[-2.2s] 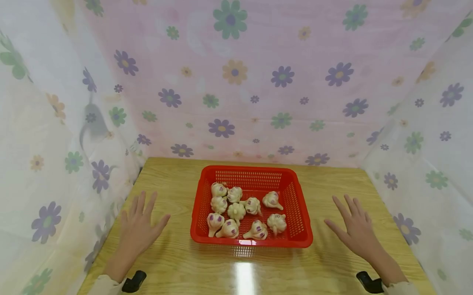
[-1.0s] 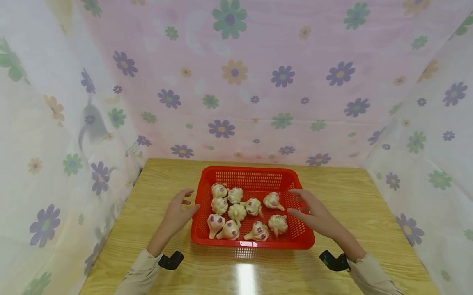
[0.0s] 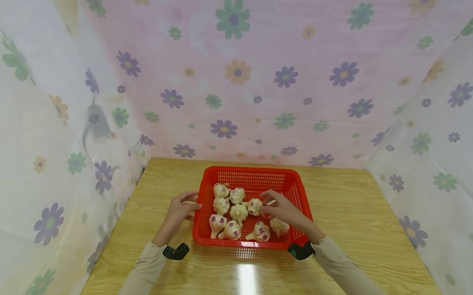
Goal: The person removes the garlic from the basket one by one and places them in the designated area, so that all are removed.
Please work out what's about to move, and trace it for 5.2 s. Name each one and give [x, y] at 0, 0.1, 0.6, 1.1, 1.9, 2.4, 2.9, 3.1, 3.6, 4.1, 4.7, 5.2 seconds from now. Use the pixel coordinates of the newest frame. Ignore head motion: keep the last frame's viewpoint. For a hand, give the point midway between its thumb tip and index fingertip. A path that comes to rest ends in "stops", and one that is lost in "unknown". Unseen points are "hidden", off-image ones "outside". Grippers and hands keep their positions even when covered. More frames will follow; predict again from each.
garlic bulb with purple marks: [239, 213] [239, 213] [239, 213] [239, 213] [236, 214] [237, 213] [239, 212] [241, 211] [248, 209] [258, 207] [271, 204] [278, 201]
right hand: [265, 203] [263, 204] [250, 206] [250, 208] [245, 211] [242, 212] [244, 209] [245, 209] [253, 206] [264, 203] [276, 202] [285, 199]

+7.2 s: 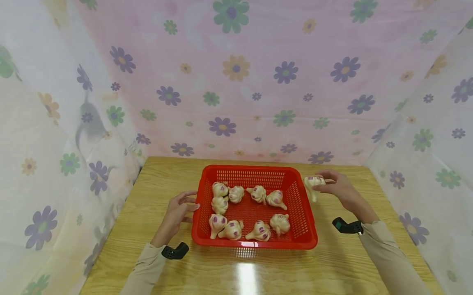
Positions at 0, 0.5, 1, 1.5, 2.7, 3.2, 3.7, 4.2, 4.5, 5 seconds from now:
right hand: [322, 181] [325, 182] [322, 185] [322, 185] [318, 184] [319, 183] [322, 182] [322, 179] [319, 178] [311, 178]

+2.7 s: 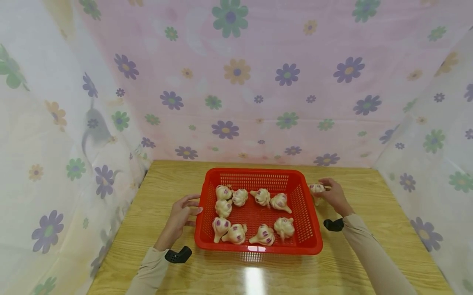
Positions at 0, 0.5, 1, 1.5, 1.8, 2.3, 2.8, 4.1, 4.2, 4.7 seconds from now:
right hand: [324, 187] [324, 185] [328, 184] [328, 181] [324, 181] [315, 181] [307, 184] [284, 195] [283, 197] [281, 202]

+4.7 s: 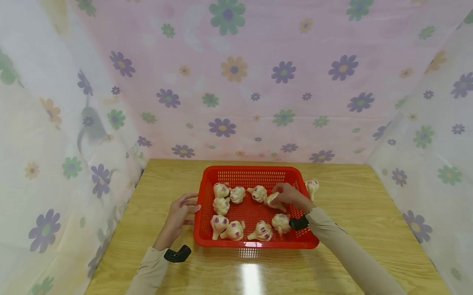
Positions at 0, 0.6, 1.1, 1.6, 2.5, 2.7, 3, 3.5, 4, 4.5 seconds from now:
garlic bulb with purple marks: [276, 200] [275, 200] [274, 196] [281, 189] [297, 180] [299, 180] [302, 179] [308, 180] [313, 181] [318, 185]
right hand: [278, 199] [278, 199] [280, 195] [287, 186] [303, 177] [306, 177] [310, 175] [316, 175] [320, 177] [326, 181]

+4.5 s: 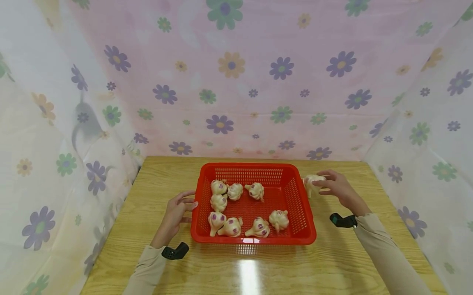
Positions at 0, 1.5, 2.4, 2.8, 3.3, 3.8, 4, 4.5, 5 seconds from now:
garlic bulb with purple marks: [316, 182] [327, 180] [325, 182] stops
right hand: [323, 178] [333, 178] [330, 179] [331, 178] [331, 178] [333, 173] [334, 171] [327, 170] [316, 168]

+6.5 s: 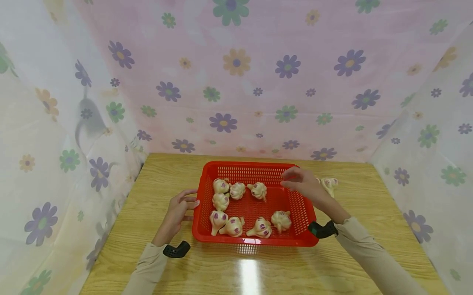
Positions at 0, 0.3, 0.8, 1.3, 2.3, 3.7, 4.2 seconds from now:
garlic bulb with purple marks: [234, 227] [234, 227] [234, 227] [234, 227] [234, 227] [236, 227] [241, 221]
right hand: [288, 181] [282, 186] [273, 192] [266, 197] [249, 209] [239, 225] [245, 219]

